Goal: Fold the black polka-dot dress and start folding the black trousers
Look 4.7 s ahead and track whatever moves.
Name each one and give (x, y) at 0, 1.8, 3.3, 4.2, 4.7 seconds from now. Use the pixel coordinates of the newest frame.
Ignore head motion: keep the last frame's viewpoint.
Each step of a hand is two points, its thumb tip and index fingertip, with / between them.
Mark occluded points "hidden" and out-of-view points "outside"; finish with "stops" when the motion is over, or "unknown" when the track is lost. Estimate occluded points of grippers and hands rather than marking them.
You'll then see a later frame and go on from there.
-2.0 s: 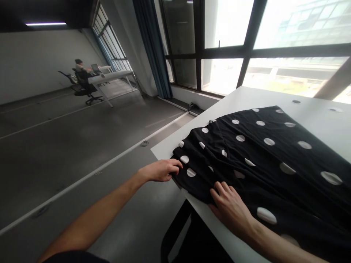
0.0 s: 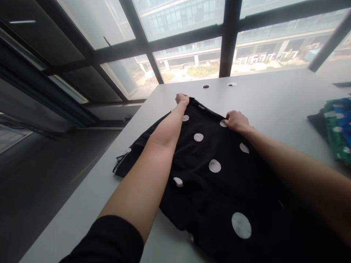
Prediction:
black polka-dot dress: (230, 183) (230, 200) (233, 189) (232, 196) (233, 202)
left hand: (190, 98)/(189, 94) (112, 161)/(108, 160) (270, 155)/(279, 150) (211, 130)/(210, 122) (210, 121)/(209, 119)
right hand: (223, 121)/(226, 120) outside/(346, 229) outside/(350, 211) (300, 251)/(286, 221) outside/(346, 227)

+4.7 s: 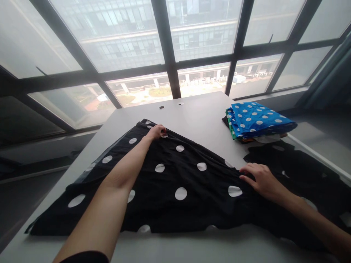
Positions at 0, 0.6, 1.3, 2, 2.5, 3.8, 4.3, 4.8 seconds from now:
black polka-dot dress: (189, 190) (192, 176) (184, 199) (188, 227) (182, 214) (187, 226) stops
left hand: (166, 134)/(166, 133) (173, 129)/(174, 126) (144, 156)/(143, 149) (121, 149)/(119, 148) (120, 137)/(120, 136) (135, 188)/(134, 175) (157, 170)/(156, 160) (180, 181)/(182, 167)
right hand: (241, 174)/(240, 174) (242, 163)/(244, 167) (219, 204)/(208, 188) (234, 223)/(220, 206) (235, 223)/(220, 206) (209, 196)/(206, 177) (230, 179)/(224, 164) (272, 184)/(274, 170)

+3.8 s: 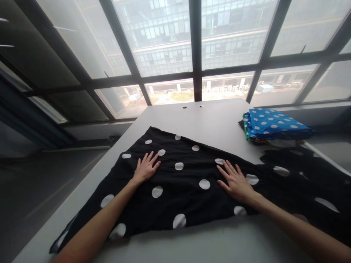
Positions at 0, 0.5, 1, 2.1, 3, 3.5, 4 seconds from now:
black polka-dot dress: (197, 186) (197, 186) (197, 186) (197, 186) (197, 174) (196, 173) (187, 168)
left hand: (159, 164)/(158, 155) (177, 153)/(176, 146) (194, 165)/(196, 155) (246, 184)/(251, 172) (249, 186)/(252, 174) (248, 186)/(253, 174) (239, 152)/(242, 144)
right hand: (217, 180)/(216, 166) (236, 166)/(233, 155) (278, 182)/(282, 172) (296, 186)/(300, 175) (343, 186)/(345, 194) (337, 184)/(333, 182) (262, 155)/(258, 144)

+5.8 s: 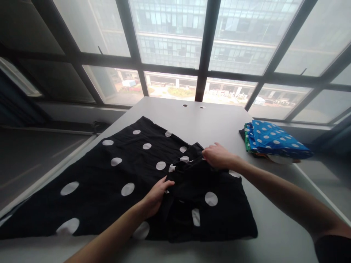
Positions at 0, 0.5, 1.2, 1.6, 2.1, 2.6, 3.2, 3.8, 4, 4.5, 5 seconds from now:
black polka-dot dress: (154, 186) (154, 187) (154, 190) (146, 195) (130, 179) (148, 188) (137, 186) (136, 187) (136, 187) (164, 188) (174, 187)
left hand: (177, 182)/(178, 175) (177, 184)/(178, 177) (178, 186)/(179, 177) (161, 169)/(167, 156) (87, 152)/(96, 145) (97, 168)/(97, 169) (78, 155)/(77, 153) (127, 163)/(134, 152) (135, 173)/(144, 160) (164, 175)/(166, 162) (189, 165)/(188, 153)
right hand: (208, 159)/(206, 162) (192, 148)/(195, 142) (200, 138)/(200, 134) (195, 113)/(195, 107) unknown

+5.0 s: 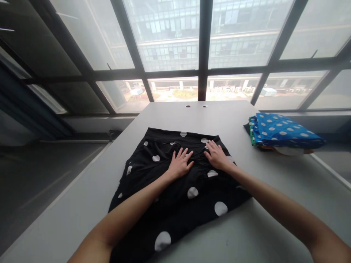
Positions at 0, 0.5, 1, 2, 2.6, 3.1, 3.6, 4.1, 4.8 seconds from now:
right hand: (207, 150)/(207, 142) (222, 147)/(223, 141) (227, 176)/(229, 164) (203, 157)/(205, 148) (202, 157)/(204, 149) (203, 157)/(205, 149) (203, 157)/(204, 149) (203, 157)/(204, 149) (182, 143)/(181, 142)

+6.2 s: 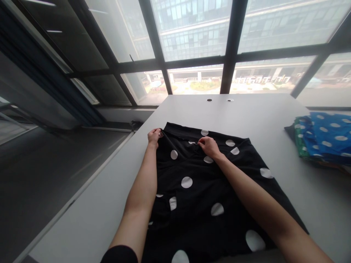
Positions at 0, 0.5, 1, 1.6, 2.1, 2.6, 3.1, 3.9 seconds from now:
left hand: (162, 129)/(161, 130) (159, 129)/(158, 130) (160, 129)/(159, 130) (156, 128)/(156, 131) (158, 128)/(159, 130) (158, 127)/(159, 130) (164, 131)/(162, 132) (175, 134)/(171, 131)
right hand: (199, 143)/(198, 144) (202, 137)/(200, 139) (199, 143)/(198, 144) (200, 133)/(202, 138) (200, 135)/(200, 139) (196, 143)/(194, 143) (201, 140)/(200, 138) (191, 151)/(189, 142)

